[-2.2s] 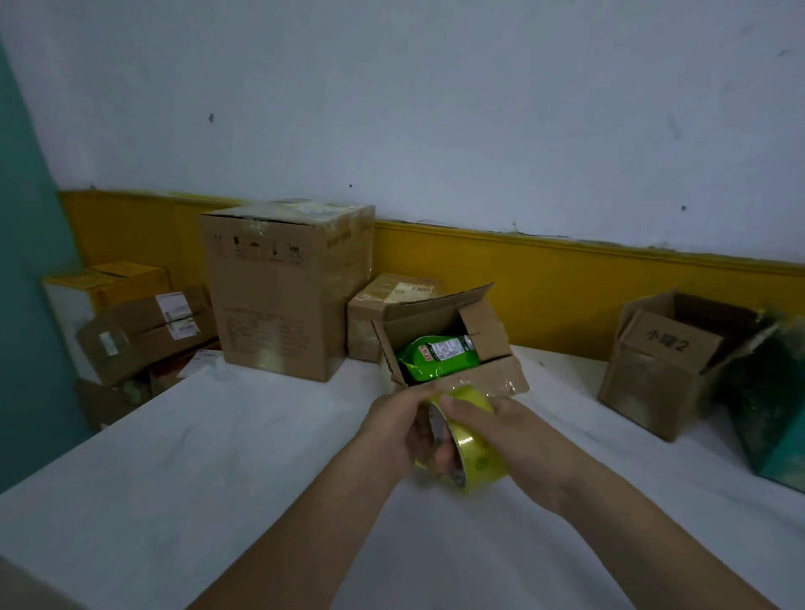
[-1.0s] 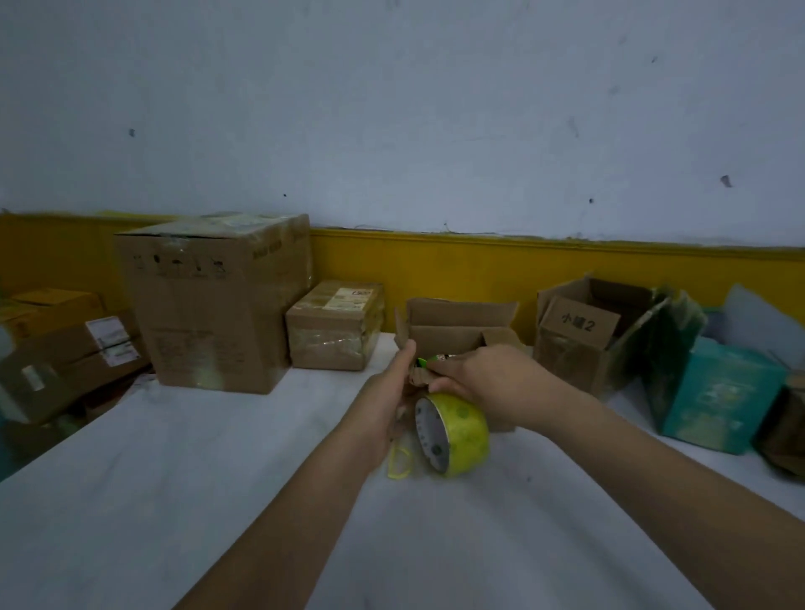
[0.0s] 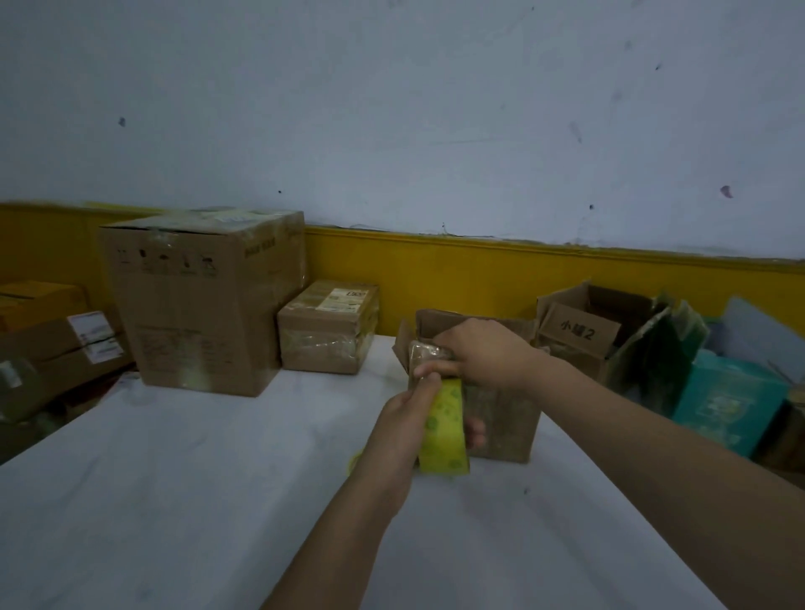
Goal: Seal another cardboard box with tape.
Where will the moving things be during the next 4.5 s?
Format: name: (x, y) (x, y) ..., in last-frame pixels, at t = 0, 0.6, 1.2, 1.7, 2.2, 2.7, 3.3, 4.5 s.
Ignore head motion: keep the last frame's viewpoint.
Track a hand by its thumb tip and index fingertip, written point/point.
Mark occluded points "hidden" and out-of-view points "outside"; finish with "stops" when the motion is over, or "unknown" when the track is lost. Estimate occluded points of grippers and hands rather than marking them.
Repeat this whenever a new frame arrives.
small brown cardboard box: (484, 400) (478, 398) (480, 385) (480, 385) (480, 385) (480, 385) (480, 385) (460, 375)
yellow tape roll: (443, 425) (435, 451) (435, 451) (435, 451) (442, 454) (435, 462) (426, 453) (404, 441)
yellow-handled scissors: (356, 463) (388, 447) (394, 351) (444, 342) (537, 423) (485, 403) (543, 504) (543, 504)
left hand: (437, 377)/(456, 402) (405, 453)/(369, 437) (404, 337)/(401, 344) (424, 330)/(442, 330) (456, 404)/(450, 402) (454, 413)/(461, 424) (439, 402)/(441, 402) (401, 386)/(416, 400)
right hand: (413, 371)/(453, 364) (425, 350)/(441, 331) (438, 354)/(433, 366) (441, 346)/(427, 360) (537, 437)/(539, 441) (470, 404)/(496, 433) (551, 511)/(555, 486) (462, 392)/(453, 368)

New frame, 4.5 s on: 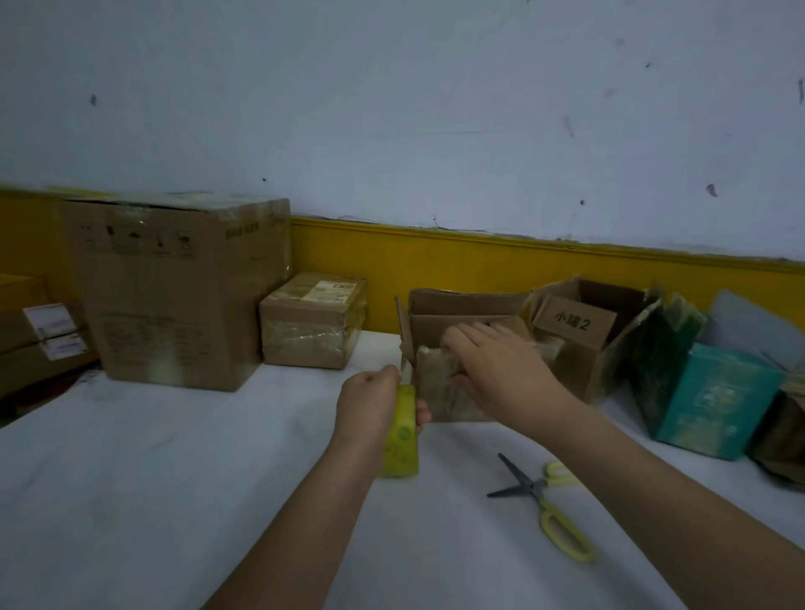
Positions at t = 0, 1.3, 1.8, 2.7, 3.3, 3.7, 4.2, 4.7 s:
small brown cardboard box: (459, 362) (452, 380) (447, 386) (446, 403) stops
yellow tape roll: (400, 431) (396, 374) (360, 373) (363, 322) (447, 299) (456, 305) (480, 306) (470, 315)
left hand: (395, 375)/(410, 391) (391, 346)/(392, 336) (349, 351)/(345, 340) (343, 276)/(373, 289) (469, 271)/(474, 299) (492, 258)/(473, 284) (456, 314)/(431, 321) (442, 309)/(444, 308)
right hand: (459, 382)/(450, 356) (455, 344)/(459, 348) (418, 327)/(412, 311) (412, 339)/(405, 325) (460, 237)/(469, 282) (478, 291)/(491, 310) (563, 319)/(560, 335) (530, 367)/(533, 388)

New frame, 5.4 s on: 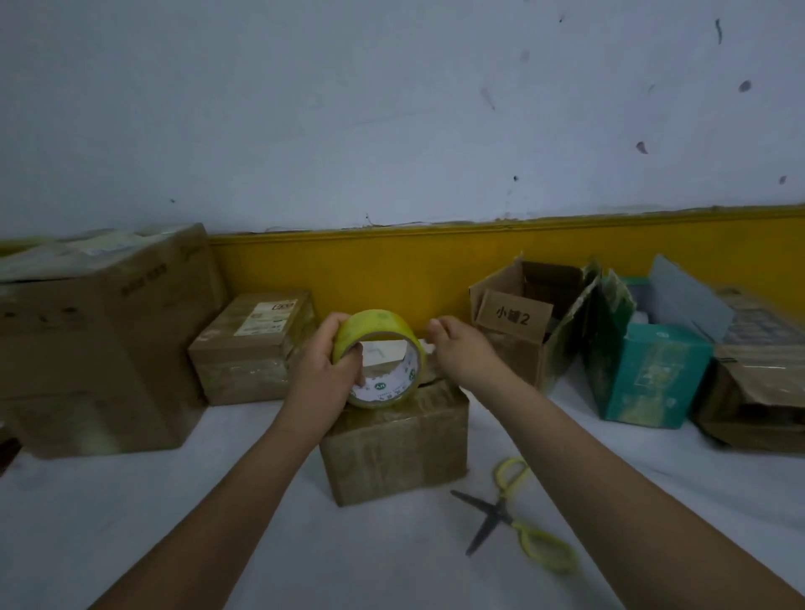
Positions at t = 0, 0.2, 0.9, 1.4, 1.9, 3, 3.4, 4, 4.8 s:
small brown cardboard box: (396, 430) (394, 422) (383, 429) (360, 392) (367, 372) stops
yellow tape roll: (379, 360) (322, 356) (295, 486) (353, 458) (396, 444) (393, 458) (393, 461) (385, 462) (371, 517)
yellow-handled scissors: (508, 517) (508, 517) (508, 517) (508, 517) (511, 515) (424, 360) (423, 405) (462, 432) (459, 510)
left hand: (364, 342)/(372, 342) (321, 331)/(347, 299) (318, 430)/(296, 375) (359, 399)/(348, 412) (394, 397)/(393, 399) (397, 408)/(393, 412) (399, 413)/(394, 413) (396, 418)/(395, 414) (389, 457)/(398, 465)
right hand: (431, 323)/(428, 340) (424, 341)/(419, 337) (306, 376)/(338, 349) (355, 388)/(329, 343) (534, 538)/(515, 486) (420, 356)/(424, 371) (418, 407)/(432, 424) (461, 464)/(452, 423) (353, 394)/(352, 349)

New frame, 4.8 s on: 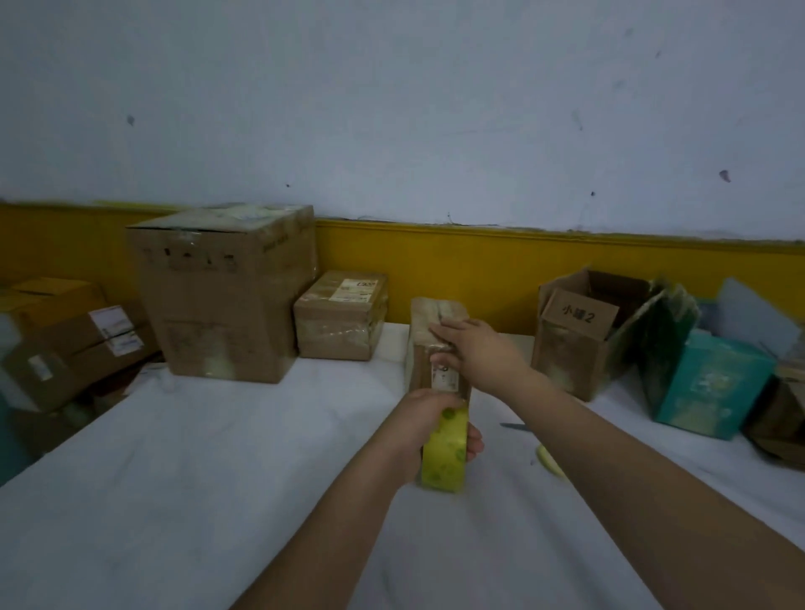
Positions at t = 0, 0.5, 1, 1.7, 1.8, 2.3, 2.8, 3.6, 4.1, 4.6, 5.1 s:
small brown cardboard box: (436, 350) (444, 347) (444, 347) (444, 347) (444, 347) (444, 347) (444, 347) (429, 347) (448, 334) (452, 344) (439, 349)
yellow tape roll: (445, 447) (324, 455) outside outside outside outside hidden hidden hidden hidden hidden
left hand: (464, 404)/(470, 412) (332, 427)/(343, 406) (183, 566)/(206, 514) outside/(125, 564) outside/(131, 564) (176, 561)/(127, 514) (260, 404)/(267, 374) (434, 338)/(408, 318) (439, 351)/(413, 308) (428, 334)/(396, 307) (414, 333)/(426, 331)
right hand: (432, 356)/(432, 321) (326, 397)/(336, 402) (188, 502)/(205, 503) (180, 558)/(187, 572) (176, 571)/(193, 583) (169, 580)/(207, 507) (338, 386)/(316, 375) (435, 343)/(432, 321) (444, 330)/(448, 305) (460, 327)/(470, 313) (456, 321)/(458, 310)

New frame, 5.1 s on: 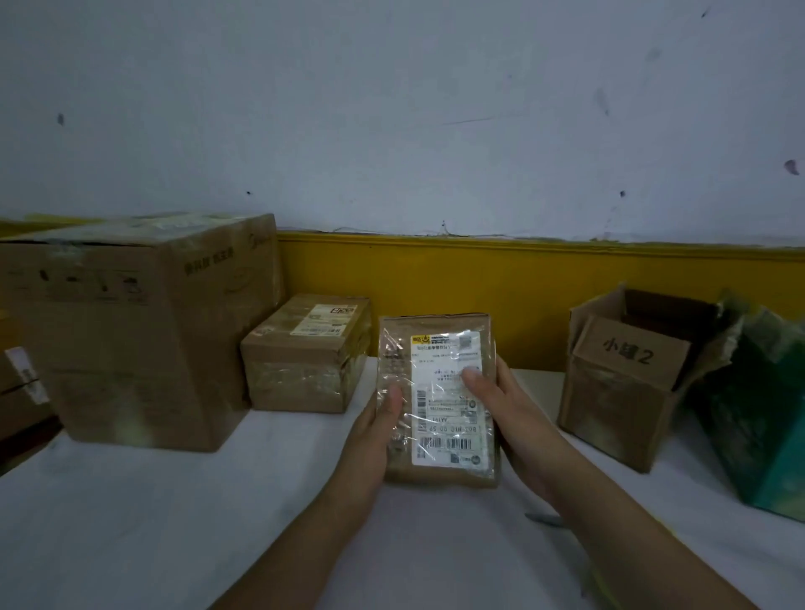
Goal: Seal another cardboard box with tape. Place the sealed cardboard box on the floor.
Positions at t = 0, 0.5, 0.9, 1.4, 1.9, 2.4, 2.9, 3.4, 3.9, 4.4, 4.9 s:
small brown cardboard box: (436, 399) (441, 386) (443, 385) (453, 397) (442, 410) stops
yellow tape roll: hidden hidden hidden hidden hidden outside outside outside (316, 326) (370, 355) (375, 396)
left hand: (399, 384)/(417, 378) (383, 382)/(385, 365) (431, 379)/(402, 341) (446, 428)/(433, 387) (358, 441)/(354, 391) outside outside outside (314, 317)/(352, 276) (355, 327)/(425, 307) (359, 374)/(419, 333)
right hand: (459, 368)/(461, 347) (454, 373)/(447, 341) (447, 371)/(447, 338) (473, 368)/(458, 354) (510, 389)/(505, 368) outside outside outside (391, 328)/(395, 335) (503, 383)/(499, 391) (485, 390)/(512, 427)

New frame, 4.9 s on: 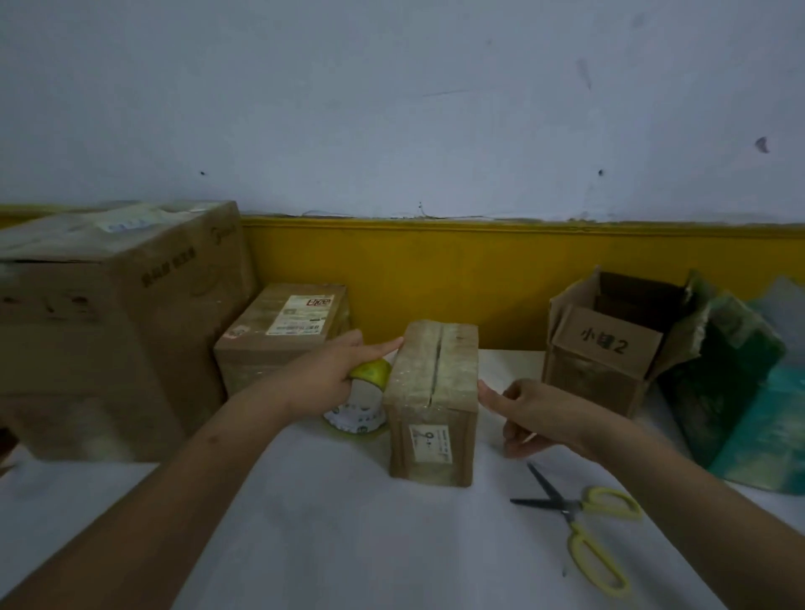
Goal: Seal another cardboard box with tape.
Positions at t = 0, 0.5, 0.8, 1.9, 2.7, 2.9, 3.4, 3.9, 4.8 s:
small brown cardboard box: (434, 402) (472, 387) (491, 393) (455, 402) (458, 381) (468, 381) (456, 380) (425, 391) (431, 382)
yellow tape roll: (360, 396) (402, 385) (415, 389) (400, 423) (382, 441) (412, 454) (429, 443) (384, 439) (353, 430)
left hand: (343, 374)/(401, 330) (397, 374)/(408, 337) (404, 370)/(426, 346) (400, 405)/(416, 351) (354, 434)/(381, 377) (384, 452)/(413, 376) (409, 443)/(424, 372) (376, 439)/(391, 349) (365, 397)/(408, 355)
right hand: (471, 389)/(495, 417) (418, 397)/(458, 329) (517, 364)/(522, 336) (453, 415)/(449, 367) (483, 372)/(479, 360) (522, 347)/(494, 386) (450, 399)/(461, 356) (449, 355)/(449, 344) (459, 350)/(456, 342)

